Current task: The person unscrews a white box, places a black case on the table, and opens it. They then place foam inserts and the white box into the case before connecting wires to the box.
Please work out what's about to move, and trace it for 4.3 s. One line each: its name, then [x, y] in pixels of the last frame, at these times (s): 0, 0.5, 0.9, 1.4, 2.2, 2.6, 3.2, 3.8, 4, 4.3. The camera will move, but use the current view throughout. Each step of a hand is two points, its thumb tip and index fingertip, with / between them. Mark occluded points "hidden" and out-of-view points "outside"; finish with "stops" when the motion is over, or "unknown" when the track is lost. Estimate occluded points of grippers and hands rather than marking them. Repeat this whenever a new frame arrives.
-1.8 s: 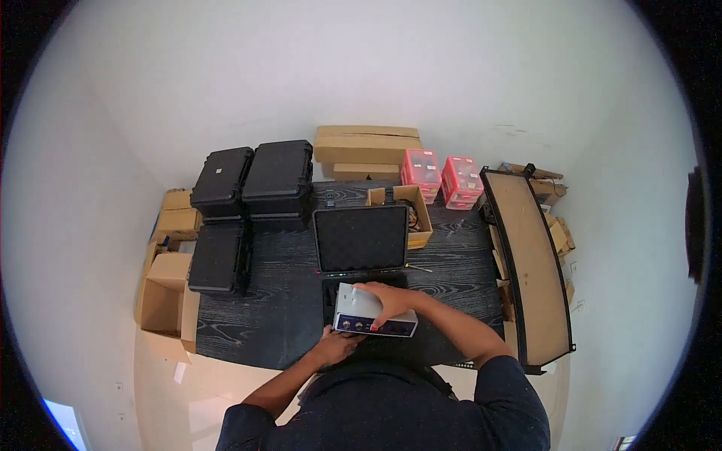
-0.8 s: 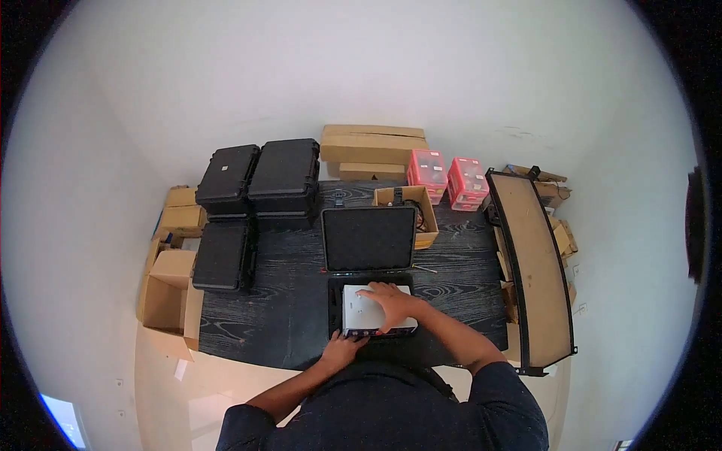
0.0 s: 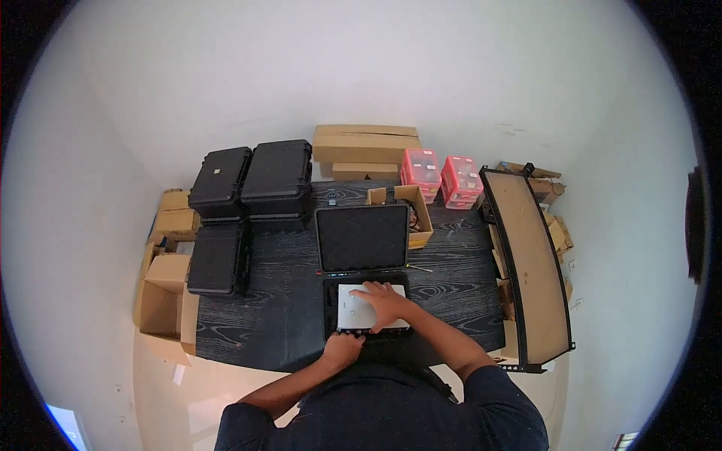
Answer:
left hand: [357, 346]/[361, 339] [357, 356]/[352, 339] [355, 349]/[351, 343] [350, 350]/[352, 343] [349, 349]/[354, 341] [353, 350]/[354, 342] [357, 350]/[349, 322] [354, 348]/[350, 323] [355, 347]/[350, 323] [351, 345]/[344, 320]

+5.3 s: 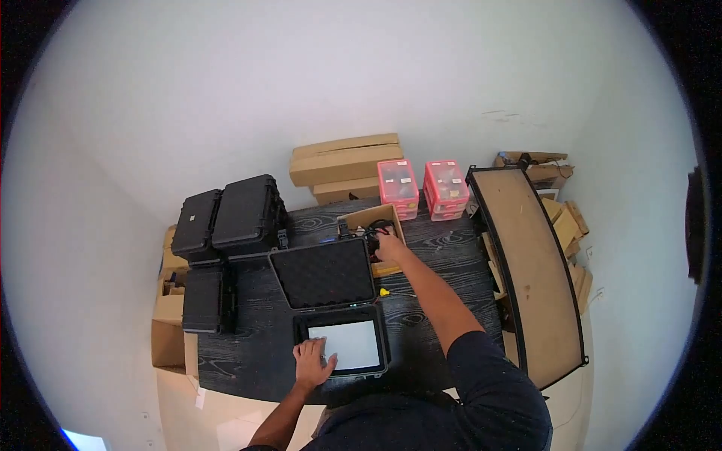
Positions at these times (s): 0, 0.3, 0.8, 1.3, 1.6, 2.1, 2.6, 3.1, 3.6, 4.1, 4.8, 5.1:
red and black test lead cable: hidden [380, 236] [382, 220] [403, 215] [386, 273] [373, 335] [381, 333] [374, 327] [393, 330] [373, 307] [383, 319] [392, 321]
left hand: [335, 358]/[323, 340] [334, 357]/[324, 339] [333, 357]/[325, 340] [333, 359]/[324, 341] [344, 352]/[339, 336] [381, 353]/[382, 344] [382, 380]/[376, 379] [373, 377]/[371, 377] [347, 341]/[356, 349] [360, 350]/[367, 356] [344, 332]/[357, 337] [347, 327]/[360, 333]
right hand: [376, 252]/[377, 233] [384, 255]/[383, 252] [382, 214]/[386, 214] [412, 199]/[403, 198] [391, 266]/[385, 244] [370, 351]/[365, 341] [388, 252]/[383, 256] [384, 248]/[381, 251] [419, 270]/[420, 279] [396, 259]/[396, 254] [423, 279]/[423, 273] [423, 295]/[424, 287]

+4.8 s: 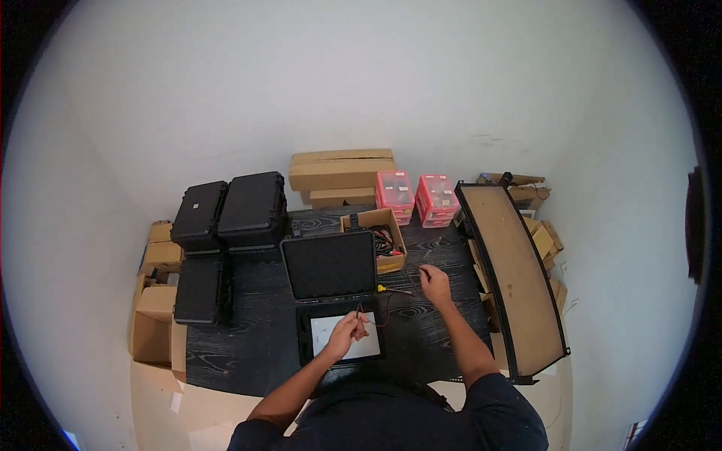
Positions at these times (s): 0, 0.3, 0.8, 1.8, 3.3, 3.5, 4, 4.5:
red and black test lead cable: [389, 304] [395, 308] [382, 315] [381, 313] [377, 304] [379, 304] [375, 311] [371, 308]
left hand: [355, 315]/[367, 320] [360, 308]/[371, 315] [365, 310]/[378, 315] [371, 320]/[368, 318] [348, 288]/[360, 285] [358, 294]/[366, 296] [358, 301]/[369, 317] [348, 290]/[357, 295]
right hand: [423, 271]/[423, 266] [420, 288]/[420, 282] [373, 296]/[368, 293] [375, 299]/[371, 295] [365, 318]/[365, 316] [366, 324]/[367, 320] [376, 305]/[374, 301] [365, 320]/[365, 327]

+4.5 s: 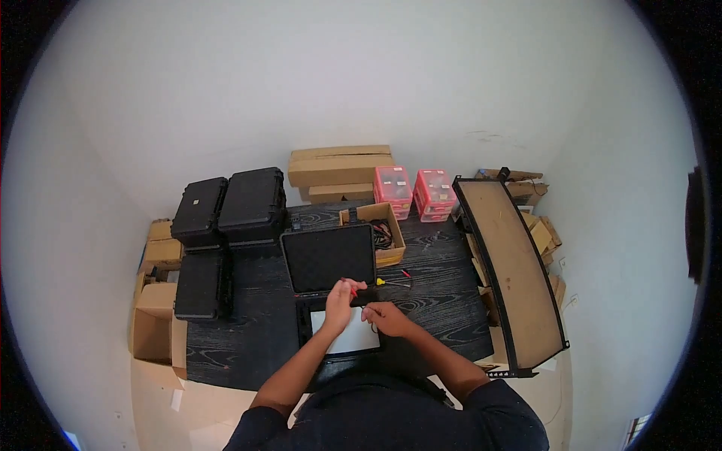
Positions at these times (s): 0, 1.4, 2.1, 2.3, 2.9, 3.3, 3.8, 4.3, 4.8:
red and black test lead cable: [370, 300] [374, 299] [370, 309] [368, 304] [368, 296] [371, 306] [363, 294] [369, 305] [364, 314]
left hand: [348, 282]/[356, 287] [368, 301]/[368, 304] [364, 314]/[369, 324] [362, 301]/[369, 310] [358, 288]/[364, 289] [365, 304]/[369, 315] [354, 284]/[361, 286] [362, 293]/[371, 305] [363, 303]/[365, 314]
right hand: [365, 311]/[365, 319] [374, 294]/[373, 306] [376, 308]/[374, 305] [375, 297]/[373, 293] [367, 310]/[365, 316] [378, 292]/[378, 290] [369, 313]/[367, 315] [378, 294]/[374, 292] [369, 312]/[368, 308]

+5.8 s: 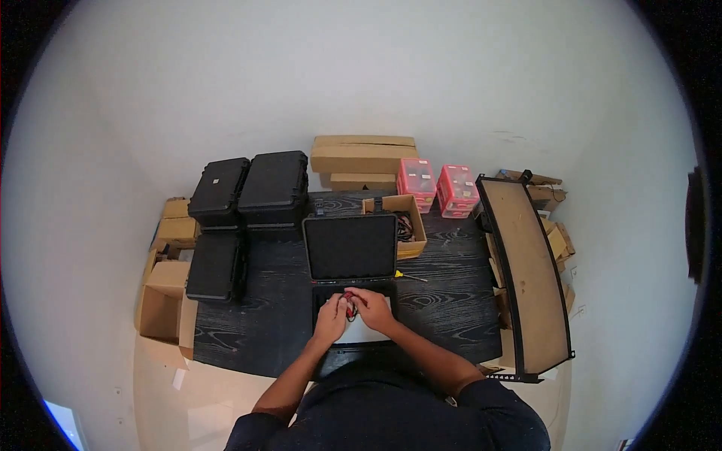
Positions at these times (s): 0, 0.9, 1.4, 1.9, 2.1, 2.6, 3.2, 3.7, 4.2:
red and black test lead cable: [350, 308] [316, 323] [321, 328] stops
left hand: [345, 299]/[345, 300] [318, 329]/[311, 325] [323, 338]/[317, 329] [320, 339]/[320, 333] [319, 341]/[314, 337] [320, 339]/[314, 336] [322, 337]/[315, 334] [317, 334]/[313, 328] [320, 334]/[311, 324]
right hand: [353, 298]/[347, 287] [317, 321]/[312, 315] [326, 323]/[319, 321] [324, 329]/[321, 328] [320, 330]/[317, 326] [324, 326]/[316, 323] [324, 327]/[322, 325] [323, 330]/[321, 325] [322, 333]/[321, 328]

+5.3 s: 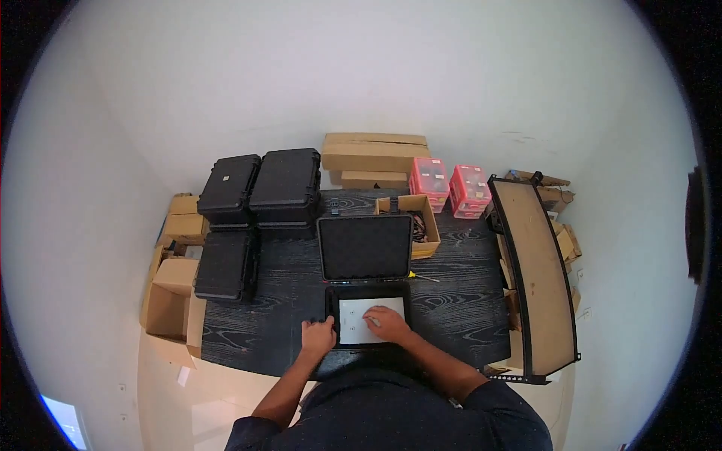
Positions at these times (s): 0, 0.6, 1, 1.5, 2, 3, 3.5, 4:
left hand: [332, 331]/[330, 324] [335, 329]/[332, 321] [331, 335]/[332, 328] [333, 339]/[334, 330] [332, 339]/[334, 332] [349, 318]/[346, 305] stops
right hand: [367, 321]/[365, 317] [391, 322]/[390, 319] [390, 324]/[390, 321] [390, 326]/[389, 321] [389, 326]/[388, 322] [409, 230]/[414, 212] [401, 242]/[399, 235] [400, 238]/[402, 225]

